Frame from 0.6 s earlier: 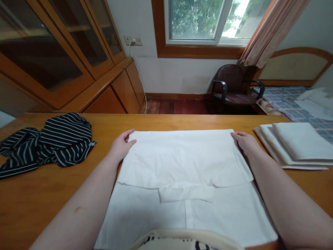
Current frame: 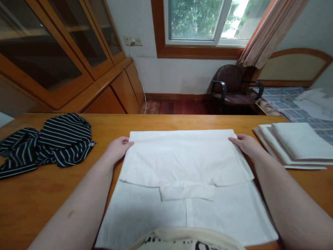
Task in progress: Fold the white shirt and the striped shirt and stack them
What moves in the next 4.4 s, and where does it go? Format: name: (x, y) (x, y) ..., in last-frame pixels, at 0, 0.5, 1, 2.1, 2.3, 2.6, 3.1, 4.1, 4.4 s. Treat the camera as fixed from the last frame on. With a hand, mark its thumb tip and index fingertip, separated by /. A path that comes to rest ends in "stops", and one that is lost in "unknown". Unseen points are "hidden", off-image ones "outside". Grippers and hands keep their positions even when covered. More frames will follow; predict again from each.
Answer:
white collared shirt: (186, 175) (185, 170) (184, 165) stops
left hand: (134, 143)/(132, 144) (131, 143)/(129, 146) (131, 143)/(130, 145) (131, 148)/(124, 147) (146, 141)/(141, 133) (170, 156)/(171, 142) (162, 156)/(160, 142) (204, 143)/(200, 131) (161, 133)/(157, 124)
right hand: (228, 139)/(232, 143) (230, 141)/(234, 147) (231, 139)/(235, 144) (232, 145)/(239, 149) (222, 140)/(225, 134) (197, 157)/(196, 142) (178, 150)/(181, 134) unknown

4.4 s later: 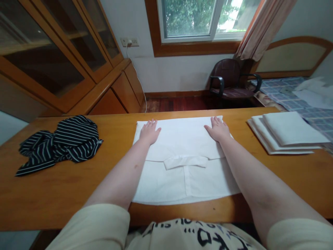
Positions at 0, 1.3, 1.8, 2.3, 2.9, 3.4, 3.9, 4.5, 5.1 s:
white collared shirt: (184, 156) (184, 156) (184, 155) (184, 155) (184, 156) (181, 142) (184, 160) (182, 147) (184, 148)
left hand: (160, 128)/(156, 121) (143, 129)/(137, 123) (142, 127)/(141, 125) (142, 128)/(141, 125) (143, 131)/(142, 127) (133, 125)/(129, 121) (128, 145)/(128, 139) (136, 134)/(138, 135) (133, 138)/(134, 137)
right hand: (205, 125)/(212, 118) (223, 121)/(224, 120) (221, 119)/(225, 115) (218, 125)/(218, 124) (220, 122)/(221, 121) (231, 115)/(233, 111) unknown

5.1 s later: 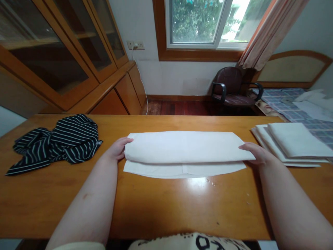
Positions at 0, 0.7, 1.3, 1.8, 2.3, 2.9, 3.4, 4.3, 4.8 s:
white collared shirt: (186, 153) (185, 155) (185, 157) (185, 161) stops
left hand: (135, 141)/(136, 141) (136, 147)/(138, 147) (134, 154)/(135, 154) (134, 163)/(134, 162) (132, 163)/(134, 162) (133, 167)/(141, 157) (137, 147)/(134, 153) (135, 142)/(132, 144) (137, 147)/(132, 153)
right hand: (237, 148)/(238, 149) (234, 153)/(232, 155) (237, 158)/(235, 158) (236, 162)/(234, 160) (238, 160)/(236, 159) (239, 161)/(237, 160) (233, 146)/(235, 152) (229, 139)/(232, 142) (232, 150)/(234, 155)

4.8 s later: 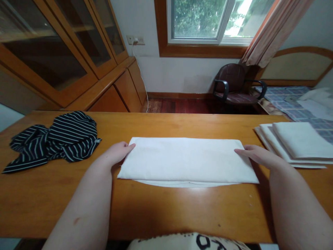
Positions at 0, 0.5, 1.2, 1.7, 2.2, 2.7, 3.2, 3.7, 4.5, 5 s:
white collared shirt: (186, 160) (186, 152) (184, 153) (185, 152) (185, 152) (185, 155) stops
left hand: (136, 145)/(132, 151) (138, 145)/(134, 152) (135, 156)/(134, 152) (196, 199)/(196, 180) (197, 204)/(196, 178) (196, 202)/(195, 182) (187, 180)/(187, 172) (187, 179)/(186, 174) (197, 153)/(195, 155) (187, 148)/(182, 134)
right hand: (235, 150)/(237, 155) (236, 148)/(241, 156) (236, 149)/(237, 152) (195, 172)/(191, 165) (196, 170)/(192, 166) (196, 175)/(192, 173) (196, 183)/(199, 181) (183, 155)/(183, 139) (210, 138)/(218, 130) (210, 138)/(218, 131)

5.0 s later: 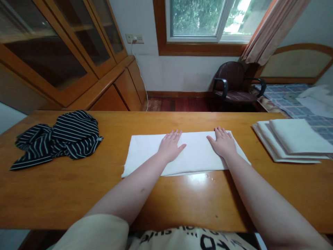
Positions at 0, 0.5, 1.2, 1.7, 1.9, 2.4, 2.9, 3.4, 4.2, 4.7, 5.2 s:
white collared shirt: (185, 153) (185, 153) (185, 153) (185, 153) (185, 153) (185, 153) (185, 153) (186, 153) (187, 154) (209, 150) (206, 147)
left hand: (186, 145)/(181, 132) (153, 142)/(144, 133) (153, 143)/(144, 133) (160, 140)/(148, 133) (201, 158)/(196, 142) (146, 160)/(145, 147) (140, 159)/(131, 148) (133, 151)/(128, 145) (136, 153)/(140, 150) (201, 154)/(200, 153) (212, 157)/(206, 160)
right hand: (208, 136)/(216, 128) (217, 133)/(229, 129) (168, 157)/(173, 141) (216, 146)/(223, 136) (216, 146)/(223, 136) (216, 146)/(223, 136) (198, 152)/(206, 139) (163, 177)/(174, 151) (160, 184)/(171, 156) (165, 179)/(167, 169) unknown

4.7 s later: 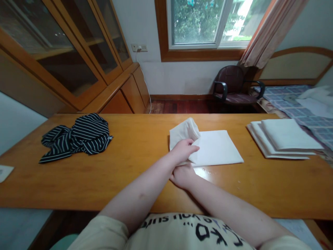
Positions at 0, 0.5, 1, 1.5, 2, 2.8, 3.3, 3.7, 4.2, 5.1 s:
white collared shirt: (205, 146) (203, 145) (190, 143) (191, 146) (191, 147) (193, 148) (191, 146) stops
left hand: (197, 149)/(197, 148) (207, 152)/(203, 156) (169, 148)/(168, 140) (171, 151)/(171, 140) (173, 153)/(173, 144) (191, 153)/(189, 140) (192, 154)/(187, 140) (183, 149)/(177, 139) (184, 174)/(181, 155) (176, 150)/(176, 142)

